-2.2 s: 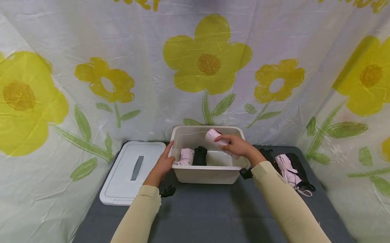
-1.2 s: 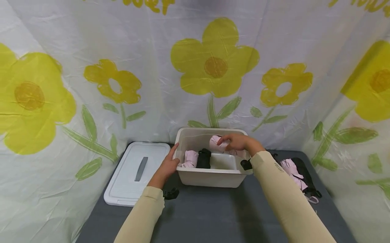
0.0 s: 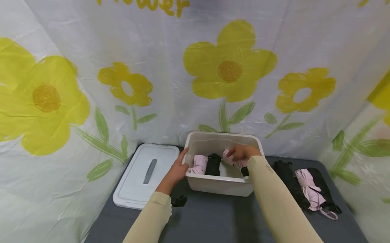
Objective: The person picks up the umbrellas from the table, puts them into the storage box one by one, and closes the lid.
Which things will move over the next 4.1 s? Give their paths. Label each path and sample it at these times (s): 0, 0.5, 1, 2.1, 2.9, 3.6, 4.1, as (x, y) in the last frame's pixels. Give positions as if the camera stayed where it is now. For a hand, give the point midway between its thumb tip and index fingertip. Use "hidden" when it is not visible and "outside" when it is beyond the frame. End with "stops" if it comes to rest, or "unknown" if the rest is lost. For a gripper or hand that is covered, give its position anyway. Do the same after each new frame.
pink folded umbrella: (234, 160) (231, 162) (227, 168) stops
right hand: (227, 159) (225, 160) (218, 159) (225, 152) (240, 156) (254, 161) (262, 164)

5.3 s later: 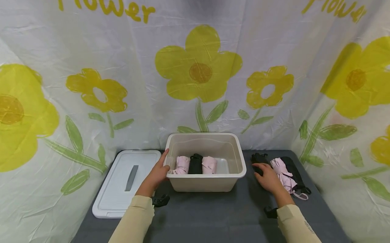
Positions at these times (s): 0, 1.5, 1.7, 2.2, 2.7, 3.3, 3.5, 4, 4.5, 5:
black folded umbrella: (263, 172) (262, 172) (261, 172) (262, 166) (254, 151) (231, 147) (229, 149) (226, 151) (223, 156) (221, 158)
right hand: (250, 167) (253, 169) (254, 168) (255, 160) (246, 143) (220, 139) (217, 141) (213, 144) (209, 148) (209, 152)

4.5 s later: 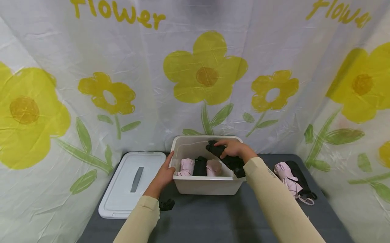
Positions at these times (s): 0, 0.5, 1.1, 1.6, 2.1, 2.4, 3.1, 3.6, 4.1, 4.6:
black folded umbrella: (228, 158) (226, 161) (225, 162) (224, 166) stops
right hand: (214, 150) (214, 154) (215, 156) (216, 152) (217, 149) (218, 149) (230, 147) (245, 149) (259, 156) (269, 164)

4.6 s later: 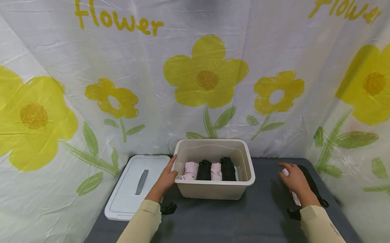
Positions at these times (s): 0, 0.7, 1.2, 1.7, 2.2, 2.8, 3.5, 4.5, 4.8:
pink folded umbrella with loop strap: (292, 187) (294, 185) (294, 184) (293, 185) (289, 186) (282, 181) (274, 175) (254, 159) (247, 154)
right hand: (274, 168) (284, 177) (284, 179) (284, 181) (281, 181) (274, 176) (268, 168) (251, 153) (244, 148)

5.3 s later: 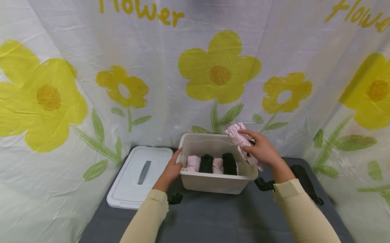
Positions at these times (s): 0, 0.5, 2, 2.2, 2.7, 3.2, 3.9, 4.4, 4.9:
pink folded umbrella with loop strap: (243, 143) (229, 142) (216, 155) (218, 158) (215, 163) stops
right hand: (236, 139) (221, 138) (209, 150) (211, 151) (218, 146) (223, 149) (245, 150) (258, 152) (269, 156)

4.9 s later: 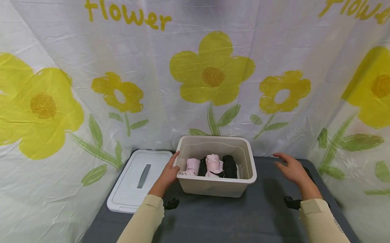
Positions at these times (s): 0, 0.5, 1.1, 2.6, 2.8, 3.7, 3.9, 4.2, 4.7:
black umbrella in a sleeve: (310, 180) (310, 180) (310, 180) hidden (308, 184) (291, 182) (288, 180) (282, 176) (272, 165)
right hand: (269, 157) (279, 164) (289, 168) unknown

